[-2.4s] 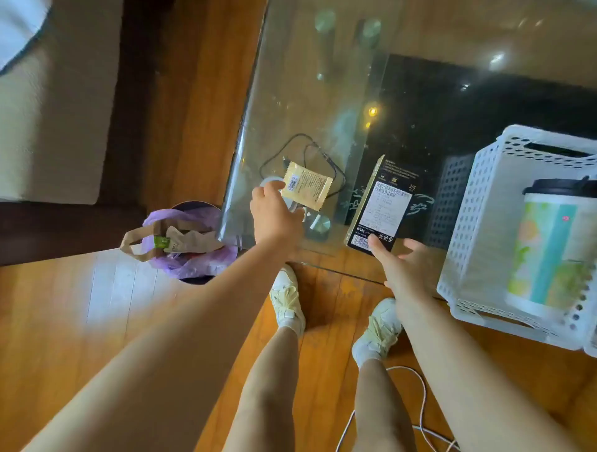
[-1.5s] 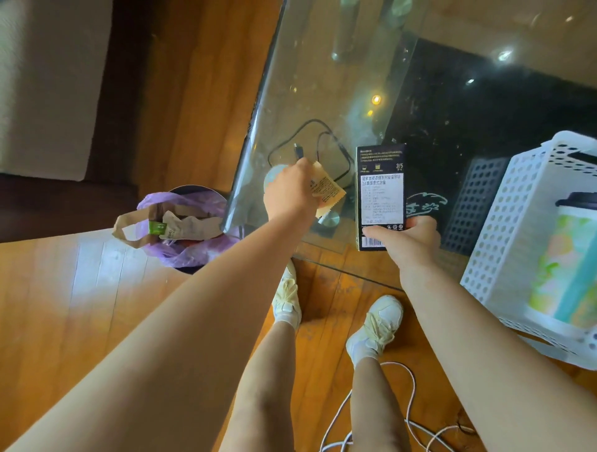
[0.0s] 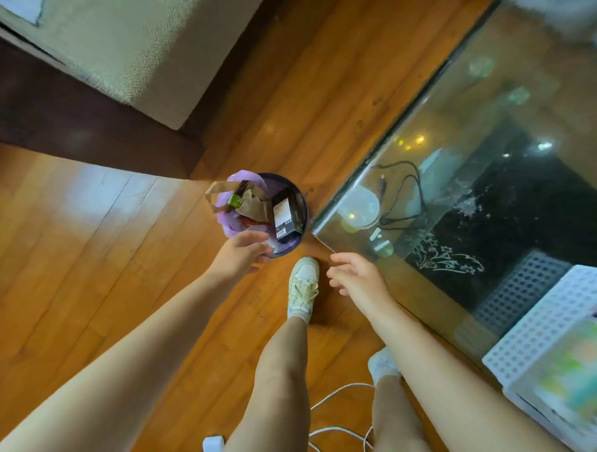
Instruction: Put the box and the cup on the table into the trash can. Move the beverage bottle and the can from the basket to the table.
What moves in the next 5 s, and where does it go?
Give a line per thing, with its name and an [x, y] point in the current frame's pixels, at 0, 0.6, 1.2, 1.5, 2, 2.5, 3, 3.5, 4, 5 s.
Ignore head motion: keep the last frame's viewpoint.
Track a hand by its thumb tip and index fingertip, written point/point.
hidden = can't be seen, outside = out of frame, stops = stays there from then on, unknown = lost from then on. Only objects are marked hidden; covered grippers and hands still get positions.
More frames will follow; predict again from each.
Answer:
paper cup with black lid: [562, 380] [562, 380] [564, 356] [564, 354] outside [317, 298] [222, 228] [250, 222] [262, 229] [262, 229]
red soda can: hidden outside outside outside outside [458, 345] [274, 257] [280, 211] [274, 207] [274, 207]
left hand: [263, 244]/[270, 236] [595, 352]/outside outside outside outside [367, 342]/[266, 266] [226, 241]/[172, 208] [258, 232]/[220, 219] [240, 280]/[221, 267] outside
right hand: [330, 270]/[325, 256] outside outside outside outside [475, 349]/[457, 320] [266, 267]/[276, 261] [275, 210]/[289, 208] [276, 241]/[278, 243] outside

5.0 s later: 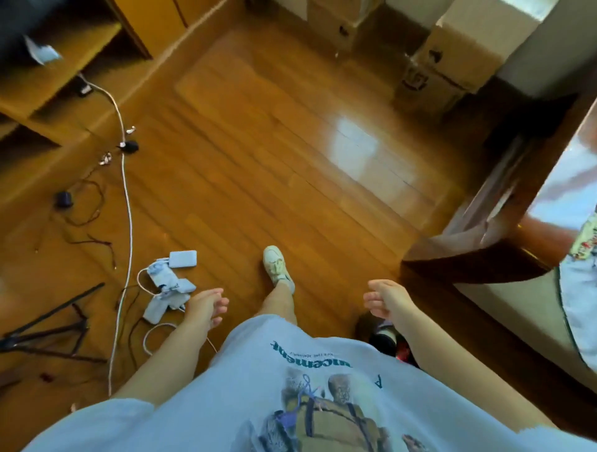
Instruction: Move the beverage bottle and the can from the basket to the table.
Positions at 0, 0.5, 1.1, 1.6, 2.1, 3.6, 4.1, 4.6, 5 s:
left hand: [219, 293]/[224, 291] [200, 188]/[204, 192] [184, 92]/[190, 99] [134, 84]/[135, 76] outside outside outside outside outside
right hand: [371, 283]/[368, 286] [325, 185]/[321, 189] [292, 62]/[295, 72] outside outside outside outside outside outside

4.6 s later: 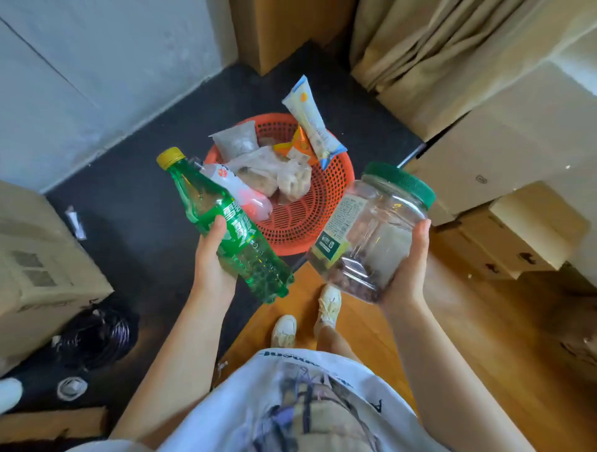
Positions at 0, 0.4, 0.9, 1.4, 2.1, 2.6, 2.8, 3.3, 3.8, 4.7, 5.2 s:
green soda bottle with yellow cap: [229, 228] [378, 355] outside outside outside hidden hidden hidden hidden outside outside
clear jar with green lid: [371, 233] [459, 411] outside outside outside hidden hidden hidden outside outside outside
left hand: [224, 217]/[231, 207] [381, 342]/[358, 301] outside outside outside unknown
right hand: [416, 219]/[360, 221] [503, 436]/[428, 380] outside outside outside unknown

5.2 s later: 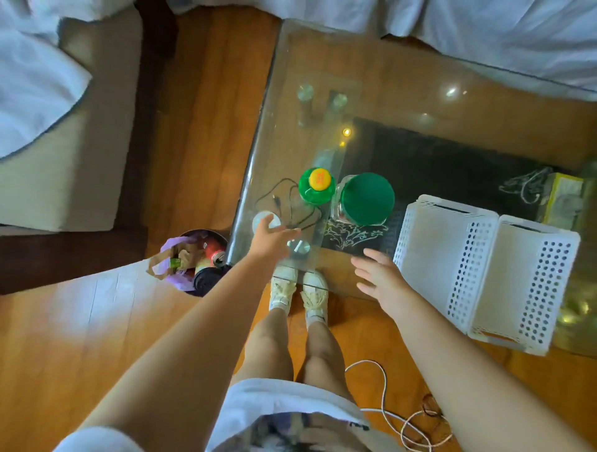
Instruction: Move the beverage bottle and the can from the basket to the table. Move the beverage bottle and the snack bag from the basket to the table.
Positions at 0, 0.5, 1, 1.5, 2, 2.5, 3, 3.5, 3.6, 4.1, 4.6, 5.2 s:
left hand: [300, 233]/[276, 216] [179, 425]/[182, 430] outside outside outside outside outside outside outside outside outside outside
right hand: [349, 262]/[360, 251] [310, 333]/[307, 331] outside outside outside outside outside outside outside outside outside outside

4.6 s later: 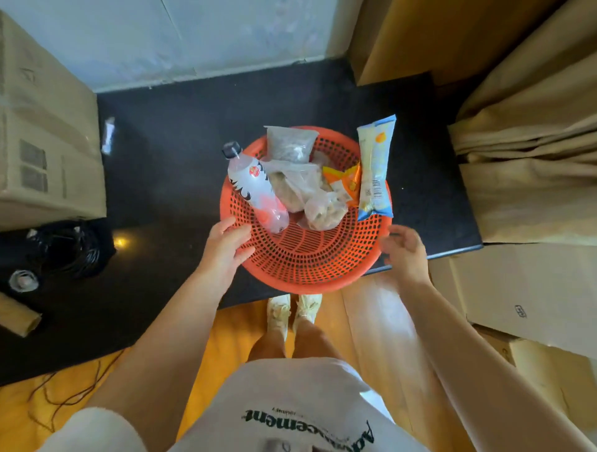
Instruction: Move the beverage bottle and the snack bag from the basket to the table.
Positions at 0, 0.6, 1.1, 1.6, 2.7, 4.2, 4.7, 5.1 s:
white and pink bottle with black cap: [256, 188] [254, 188] [262, 185] [262, 300] outside hidden hidden hidden
long blue and cream snack bag: [375, 168] [373, 173] [407, 202] [389, 380] outside hidden hidden hidden
left hand: [249, 230]/[240, 218] [275, 186]/[247, 189] [278, 193]/[260, 168] [269, 327]/[292, 287] unknown
right hand: [379, 238]/[383, 229] [361, 171]/[381, 165] [396, 197]/[413, 192] [418, 391]/[394, 356] outside unknown

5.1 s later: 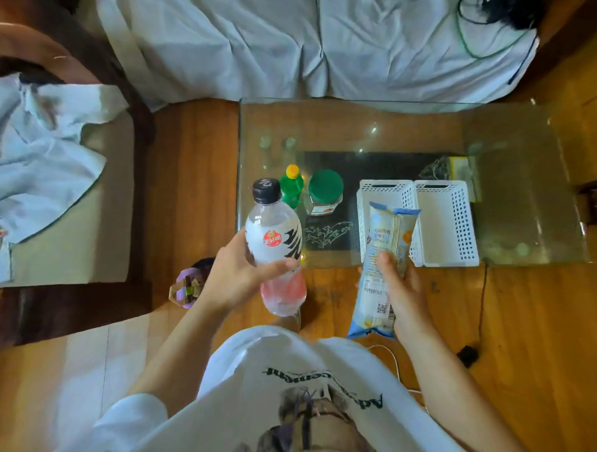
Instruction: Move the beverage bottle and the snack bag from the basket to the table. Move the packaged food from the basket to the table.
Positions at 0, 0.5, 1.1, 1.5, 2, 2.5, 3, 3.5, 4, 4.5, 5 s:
white and pink bottle with black cap: [275, 248] [282, 218] [278, 226] [277, 229] [280, 230] [280, 230] hidden hidden hidden hidden hidden
long blue and cream snack bag: [383, 270] [326, 233] [312, 231] [313, 233] [312, 228] [293, 254] hidden hidden hidden hidden hidden
left hand: [292, 265]/[278, 232] [295, 233]/[279, 222] [290, 240]/[278, 220] [289, 242]/[278, 227] [264, 258]/[258, 253] [243, 433]/[249, 440] outside outside outside outside outside
right hand: [379, 256]/[376, 247] [317, 242]/[324, 231] [311, 241]/[314, 232] [314, 240]/[315, 229] [326, 246]/[324, 239] [266, 312]/[269, 316] outside outside outside outside outside

